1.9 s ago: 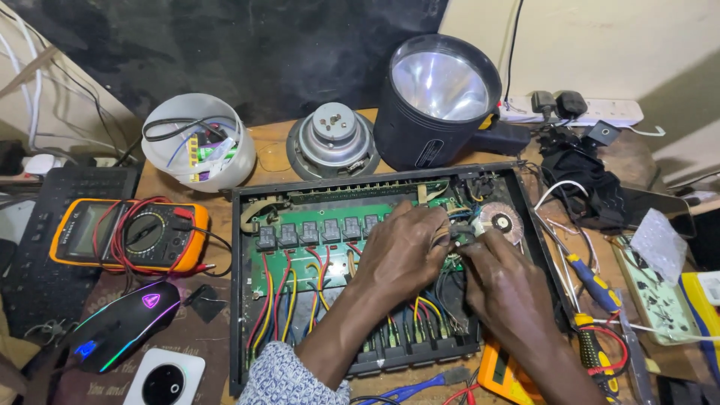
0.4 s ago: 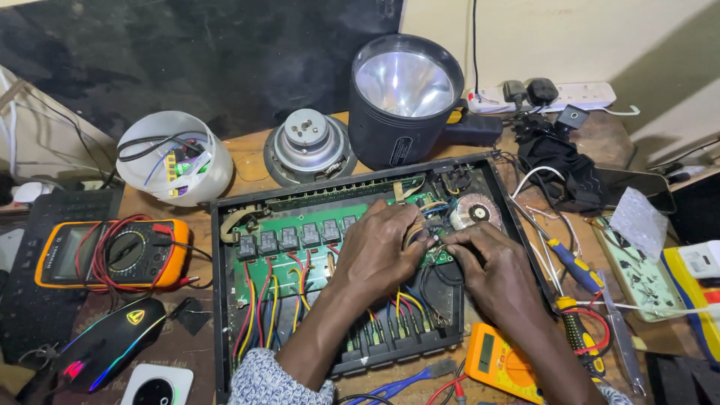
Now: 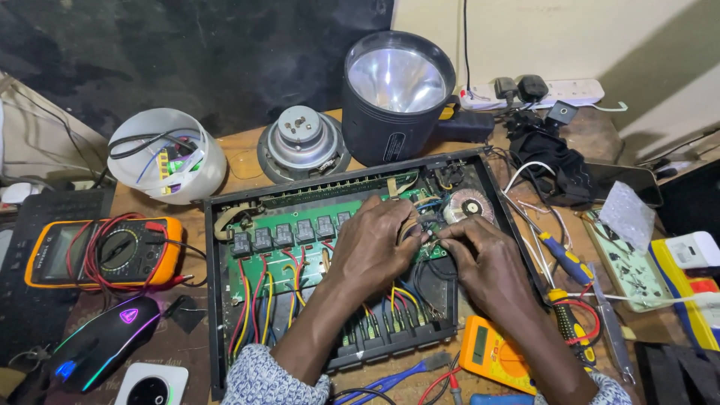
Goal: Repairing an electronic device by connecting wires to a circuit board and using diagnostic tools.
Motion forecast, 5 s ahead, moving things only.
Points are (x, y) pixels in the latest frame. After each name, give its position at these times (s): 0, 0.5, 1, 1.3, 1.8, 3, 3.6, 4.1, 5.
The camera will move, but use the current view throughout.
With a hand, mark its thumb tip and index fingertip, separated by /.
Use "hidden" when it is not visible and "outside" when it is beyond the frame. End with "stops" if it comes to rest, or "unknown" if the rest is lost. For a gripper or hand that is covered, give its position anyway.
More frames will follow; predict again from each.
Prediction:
right hand: (446, 244)/(440, 240) (449, 246)/(442, 244) (452, 245)/(437, 239) (468, 255)/(444, 248) (477, 267)/(443, 253) (457, 251)/(442, 239) (471, 259)/(431, 241) (562, 288)/(547, 269) (439, 271)/(435, 250)

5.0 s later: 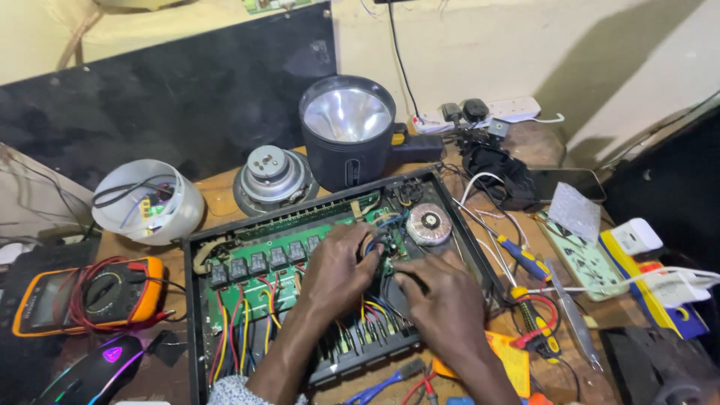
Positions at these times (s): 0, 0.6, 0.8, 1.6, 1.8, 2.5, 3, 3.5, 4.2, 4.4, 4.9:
brown wire bundle: (369, 243) (383, 248) (391, 248) hidden hidden hidden hidden hidden hidden hidden hidden
black heat-shrink sleeve: hidden (435, 289) (420, 258) (401, 247) (400, 247) (407, 249) stops
left hand: (379, 246)/(379, 243) (392, 255)/(389, 243) (390, 256)/(402, 238) (393, 250)/(400, 239) (395, 252)/(397, 243) (396, 251)/(401, 240) (400, 253)/(401, 249) (400, 258)/(405, 244) (397, 262)/(405, 252) stops
right hand: (399, 279)/(394, 261) (451, 288)/(451, 295) (430, 280)/(430, 264) (406, 253)/(410, 246) (408, 254)/(412, 246) (416, 260)/(420, 253) (423, 259)/(429, 259) (418, 269)/(422, 248) (415, 268)/(416, 254) (415, 269)/(416, 241) (422, 270)/(419, 256)

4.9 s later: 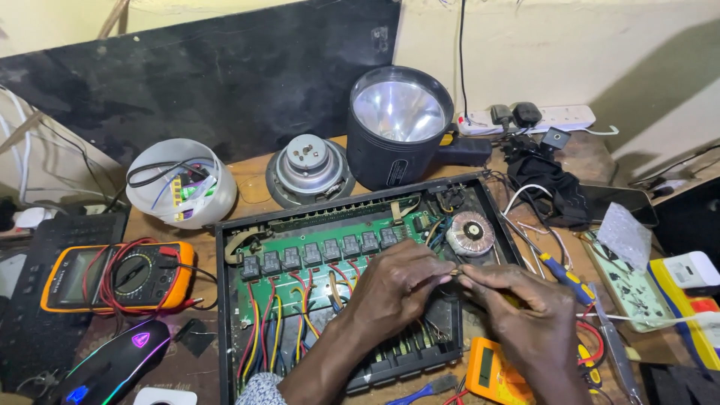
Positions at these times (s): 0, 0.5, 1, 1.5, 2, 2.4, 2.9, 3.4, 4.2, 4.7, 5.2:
left hand: (447, 273)/(457, 268) (445, 275)/(453, 273) (446, 272)/(452, 262) (443, 270)/(447, 266) (439, 281)/(428, 271) (436, 286)/(428, 272) (441, 281)/(431, 272) (442, 280)/(431, 274) (433, 276)/(431, 275) (440, 274)/(438, 272) (441, 277)/(437, 271)
right hand: (469, 287)/(469, 273) (455, 294)/(457, 266) (461, 280)/(458, 265) (457, 284)/(458, 258) (458, 288)/(457, 262) (444, 285)/(446, 266) (451, 283)/(455, 268) (443, 281)/(446, 278) (453, 285)/(453, 276) (452, 275)/(457, 274) (450, 280)/(455, 270)

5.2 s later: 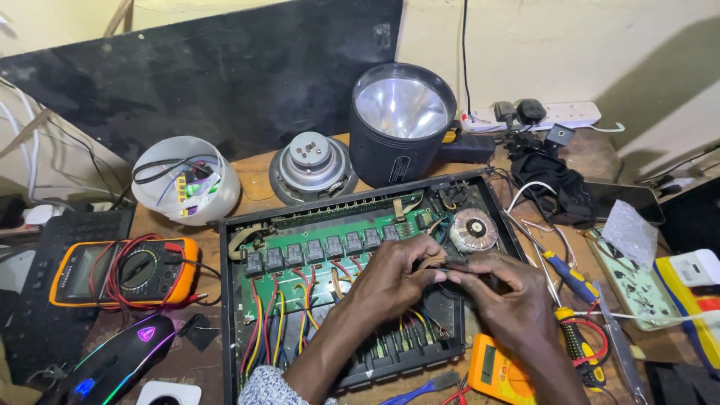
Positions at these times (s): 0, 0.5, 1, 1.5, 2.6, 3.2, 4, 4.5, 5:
brown wire bundle: (431, 262) (432, 263) (433, 262) (435, 263) (439, 262) (440, 262) (449, 254) (451, 253) (442, 254)
black heat-shrink sleeve: (456, 260) (459, 261) (461, 261) (462, 263) (467, 261) (468, 261) (474, 253) (478, 252) (468, 253)
left hand: (444, 274)/(440, 268) (444, 275)/(443, 261) (447, 273)/(445, 261) (448, 273)/(452, 272) (456, 267)/(453, 270) (461, 266)/(456, 271) (450, 263)/(447, 267) (451, 262)/(451, 264) (448, 265)/(442, 267)
right hand: (453, 278)/(458, 267) (453, 284)/(454, 270) (453, 276)/(456, 274) (463, 269)/(465, 274) (483, 259)/(468, 263) (480, 259)/(464, 259) (458, 270)/(470, 274) (461, 268)/(476, 278) (457, 266)/(459, 265)

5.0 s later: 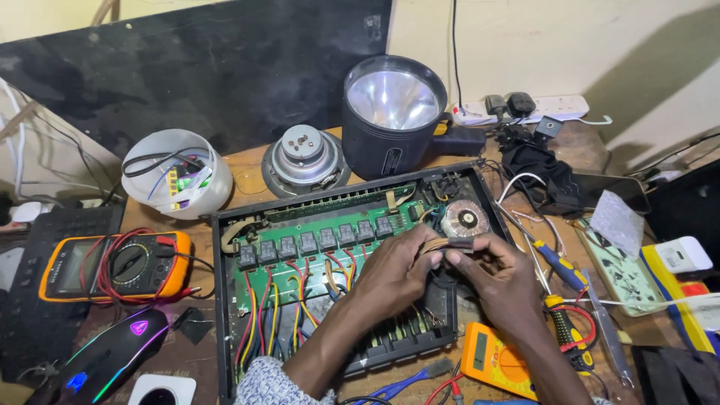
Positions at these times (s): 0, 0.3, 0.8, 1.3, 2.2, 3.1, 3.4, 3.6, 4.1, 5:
brown wire bundle: (434, 244) (438, 244) (437, 242) (413, 220) (444, 253) (422, 217) (422, 217) (422, 217) (430, 238) (447, 227)
left hand: (440, 255)/(435, 257) (449, 247)/(443, 252) (451, 247)/(444, 257) (399, 223)/(400, 217) (444, 255)/(446, 239) (404, 238)/(391, 235) (397, 233)/(383, 202) (416, 246)/(390, 196) (435, 246)/(442, 229) (450, 234)/(455, 232)
right hand: (449, 256)/(451, 255) (454, 254)/(458, 254) (468, 251)/(459, 246) (473, 243)/(468, 241) (466, 265)/(452, 245) (442, 255)/(439, 241) (448, 260)/(446, 251) (444, 248)/(438, 250) (439, 240)/(436, 233) (453, 225)/(452, 223)

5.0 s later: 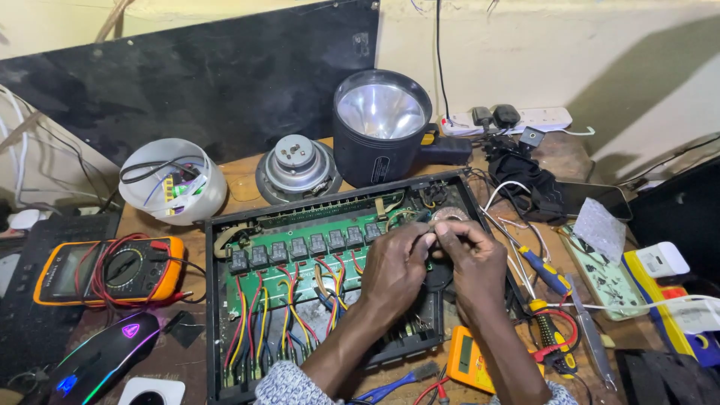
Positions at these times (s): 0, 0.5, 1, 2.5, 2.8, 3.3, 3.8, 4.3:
brown wire bundle: (429, 228) (431, 240) (430, 235) (428, 245) (417, 248) (413, 244) (405, 236) (404, 228)
blue wire bundle: hidden hidden hidden hidden (416, 266) (420, 268) (420, 271) (419, 287)
left hand: (433, 236)/(439, 234) (431, 247)/(439, 248) (433, 242)/(441, 249) (426, 250)/(434, 243) (400, 243)/(401, 218) (405, 255)/(403, 249) (403, 244)/(397, 243) (408, 242)/(406, 239)
right hand: (437, 227)/(436, 226) (445, 231)/(443, 230) (443, 230)/(442, 230) (447, 233)/(438, 241) (454, 238)/(449, 247) (460, 243)/(455, 260) (448, 253)/(455, 266) (436, 306)/(452, 318)

